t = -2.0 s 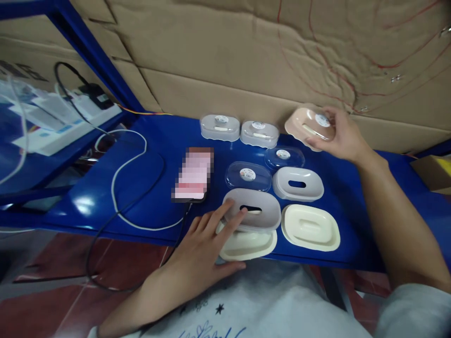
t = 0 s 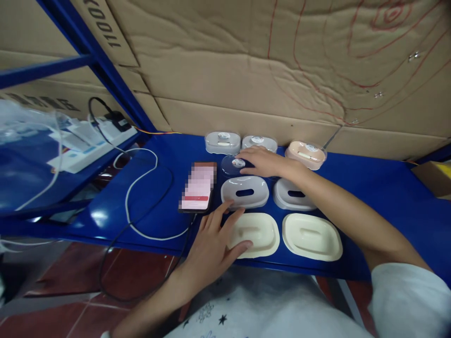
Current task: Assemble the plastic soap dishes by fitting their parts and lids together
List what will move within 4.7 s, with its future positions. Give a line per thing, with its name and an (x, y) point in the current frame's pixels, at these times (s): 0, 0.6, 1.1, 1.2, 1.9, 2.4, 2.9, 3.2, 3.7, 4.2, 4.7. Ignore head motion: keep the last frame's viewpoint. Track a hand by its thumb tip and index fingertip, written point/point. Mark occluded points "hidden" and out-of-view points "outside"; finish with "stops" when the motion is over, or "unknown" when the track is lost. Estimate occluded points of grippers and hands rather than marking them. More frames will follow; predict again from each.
grey slotted soap dish body: (245, 192) (245, 192) (245, 192) (245, 192) (241, 187) (240, 187) (242, 186) (241, 186) (248, 184) (257, 220) (246, 223)
cream soap dish tray: (253, 235) (253, 234) (252, 232) (252, 233) (252, 234) (253, 234) (252, 231) (252, 231) (252, 230) (243, 241) (243, 224)
clear lid with sticker: (238, 165) (237, 165) (247, 186) (247, 187) (242, 183) (240, 182) (242, 182) (242, 181) (249, 177) (259, 211) (247, 217)
left hand: (246, 239)/(244, 211) (245, 236)/(245, 214) (244, 234)/(243, 213) (244, 235)/(243, 214) (248, 240)/(246, 216) (254, 258)/(251, 220) (253, 253)/(250, 219) (251, 255)/(250, 216) (251, 252)/(246, 210) (252, 256)/(220, 197) (249, 250)/(221, 194)
right hand: (241, 170)/(235, 159) (237, 177)/(233, 154) (252, 207)/(241, 176) (251, 207)/(239, 178) (246, 200)/(236, 172) (244, 199)/(233, 174) (246, 201)/(236, 172) (247, 203)/(237, 171) (254, 203)/(243, 165) (269, 247)/(255, 194) (257, 250)/(244, 202)

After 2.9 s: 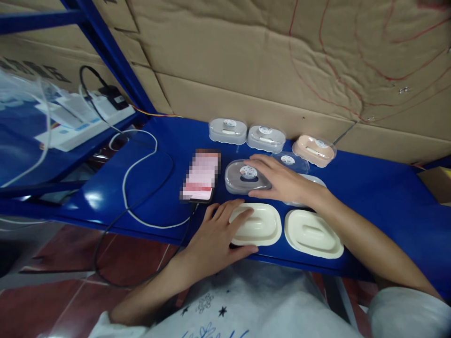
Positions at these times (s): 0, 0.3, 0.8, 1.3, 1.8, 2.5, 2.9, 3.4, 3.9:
grey slotted soap dish body: (248, 178) (247, 178) (256, 177) (264, 215) (251, 217) (257, 220) (259, 221) (259, 224) (257, 219)
cream soap dish tray: (255, 224) (255, 224) (255, 223) (248, 236) (248, 217) (257, 219) (259, 219) (259, 220) (257, 215)
clear lid with sticker: (248, 174) (247, 173) (256, 170) (266, 205) (253, 211) (260, 212) (262, 211) (261, 212) (258, 208)
left hand: (255, 247)/(253, 213) (253, 248)/(254, 210) (252, 245)/(250, 203) (255, 251)/(226, 189) (252, 244)/(226, 185) (254, 258)/(242, 198) (253, 244)/(242, 190) (247, 236)/(240, 200) (242, 229)/(235, 194)
right hand: (250, 194)/(242, 163) (252, 196)/(243, 162) (259, 197)/(250, 156) (274, 243)/(263, 187) (260, 244)/(250, 195) (270, 248)/(257, 193) (271, 242)/(258, 196) (279, 235)/(255, 203) (272, 239)/(256, 199)

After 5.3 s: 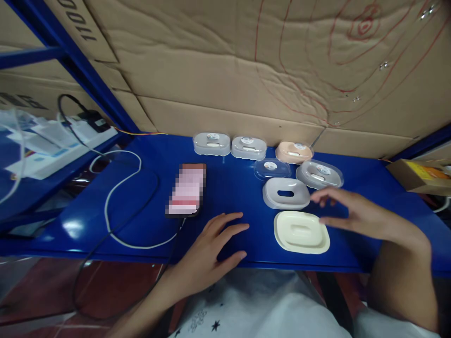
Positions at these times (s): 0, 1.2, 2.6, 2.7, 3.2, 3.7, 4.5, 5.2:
grey slotted soap dish body: (286, 193) (263, 227) (250, 222) (249, 221) (254, 224) (254, 224) (257, 226) (282, 196)
cream soap dish tray: (302, 232) (262, 228) (251, 221) (251, 219) (251, 222) (252, 222) (268, 206) (281, 195)
clear lid with sticker: (272, 169) (272, 169) (276, 189) (264, 210) (255, 218) (253, 221) (257, 223) (283, 190)
left hand: (240, 252)/(249, 229) (246, 248)/(247, 211) (229, 227)/(225, 198) (228, 227)/(227, 199) (243, 249)/(233, 203) (241, 247)/(232, 202) (241, 247)/(234, 206) (240, 244)/(244, 214)
right hand: (320, 219)/(311, 201) (268, 263)/(256, 240) (277, 212)/(275, 180) (269, 235)/(265, 194) (262, 251)/(257, 205) (259, 251)/(255, 210) (265, 251)/(259, 202) (284, 214)/(287, 174)

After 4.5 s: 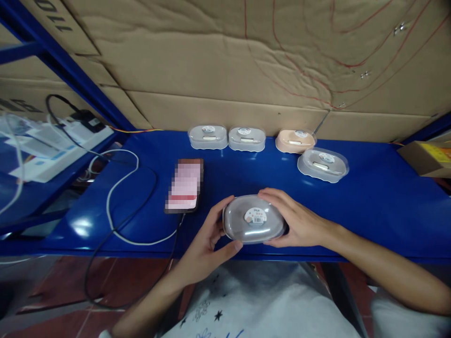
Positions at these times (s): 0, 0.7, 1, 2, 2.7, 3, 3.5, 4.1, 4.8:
grey slotted soap dish body: (254, 221) (280, 187) (281, 179) (282, 178) (282, 178) (285, 161) stops
cream soap dish tray: (267, 199) (280, 187) (280, 179) (281, 178) (281, 178) (284, 161) stops
clear lid with sticker: (254, 217) (281, 182) (282, 173) (282, 172) (282, 172) (286, 156) stops
grey slotted soap dish body: (247, 140) (247, 140) (247, 140) (244, 144) (246, 218) (251, 221) (249, 218) (256, 230) (256, 225)
clear lid with sticker: (247, 134) (247, 134) (247, 134) (244, 138) (246, 211) (252, 216) (255, 202) (252, 181) (238, 183)
cream soap dish tray: (247, 140) (247, 140) (247, 140) (244, 145) (246, 215) (250, 218) (250, 216) (257, 229) (256, 223)
left hand: (239, 241)/(231, 200) (239, 238)/(241, 208) (240, 241)/(245, 214) (240, 243)/(247, 220) (239, 240)/(225, 195) (240, 245)/(228, 199) (239, 241)/(225, 196) (246, 257)/(236, 205) (247, 251)/(230, 201)
right hand: (265, 244)/(257, 195) (285, 206)/(286, 165) (287, 195)/(288, 158) (247, 157)/(247, 132) (271, 234)/(254, 191) (274, 183)/(265, 179) (266, 225)/(252, 185) (260, 196)/(253, 176) (267, 254)/(244, 208)

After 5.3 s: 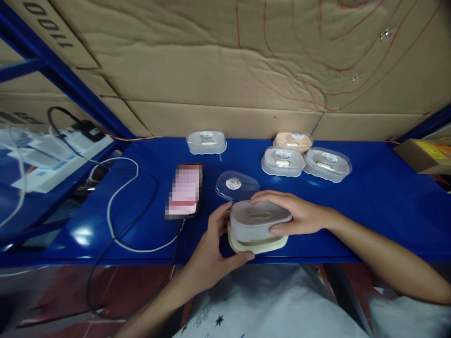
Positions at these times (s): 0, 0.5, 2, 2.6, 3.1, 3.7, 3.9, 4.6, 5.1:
grey slotted soap dish body: (259, 221) (263, 201) (267, 203) (267, 203) (254, 193) (256, 187) (256, 196) (242, 211) (238, 212)
clear lid with sticker: (237, 186) (237, 186) (237, 174) (241, 169) stops
cream soap dish tray: (258, 243) (261, 235) (268, 246) (269, 249) (263, 236) (259, 228) (261, 228) (240, 233) (237, 223)
left hand: (251, 253)/(230, 205) (250, 251)/(243, 219) (260, 270)/(261, 234) (262, 276)/(259, 236) (257, 255)/(254, 232) (250, 245)/(249, 231) (253, 245)/(248, 217) (234, 235)/(217, 203) (235, 233)/(214, 194)
right hand: (269, 234)/(249, 204) (269, 219)/(257, 194) (247, 178)/(242, 169) (249, 180)/(250, 166) (256, 206)/(246, 194) (266, 198)/(260, 193) (269, 200)/(263, 197) (257, 227)/(254, 221) (251, 236)/(245, 227)

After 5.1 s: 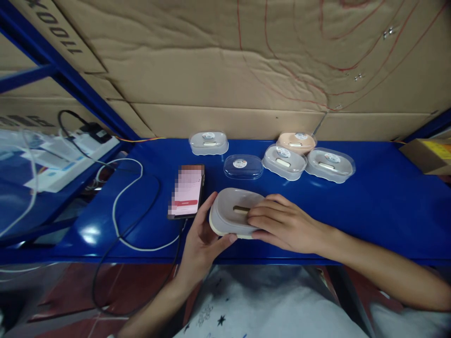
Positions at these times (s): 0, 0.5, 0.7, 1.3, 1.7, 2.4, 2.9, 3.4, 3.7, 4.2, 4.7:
grey slotted soap dish body: (240, 212) (239, 211) (241, 220) (243, 226) (242, 226) (244, 224) (242, 221) (242, 224) (242, 224) (241, 221) (240, 218)
clear lid with sticker: (243, 166) (243, 166) (243, 166) (247, 176) (253, 189) (249, 196) (244, 214) (243, 218) (244, 217) (242, 220) (240, 219)
cream soap dish tray: (238, 223) (239, 211) (243, 218) (244, 225) (243, 225) (246, 222) (243, 218) (242, 221) (243, 220) (242, 217) (241, 213)
left hand: (236, 233)/(216, 194) (225, 222)/(216, 194) (222, 221)/(217, 196) (223, 222)/(221, 200) (224, 222)/(222, 200) (237, 246)/(221, 198) (235, 241)/(221, 199) (229, 243)/(221, 199) (228, 239)/(222, 199) (230, 231)/(219, 201) (229, 235)/(216, 203)
right hand: (252, 237)/(246, 228) (254, 244)/(244, 225) (261, 201)/(250, 181) (255, 195)/(253, 180) (255, 205)/(254, 175) (247, 218)/(250, 181) (248, 248)/(241, 190) (256, 253)/(240, 197) (257, 245)/(239, 200) (254, 242)/(241, 193) (253, 227)/(245, 187)

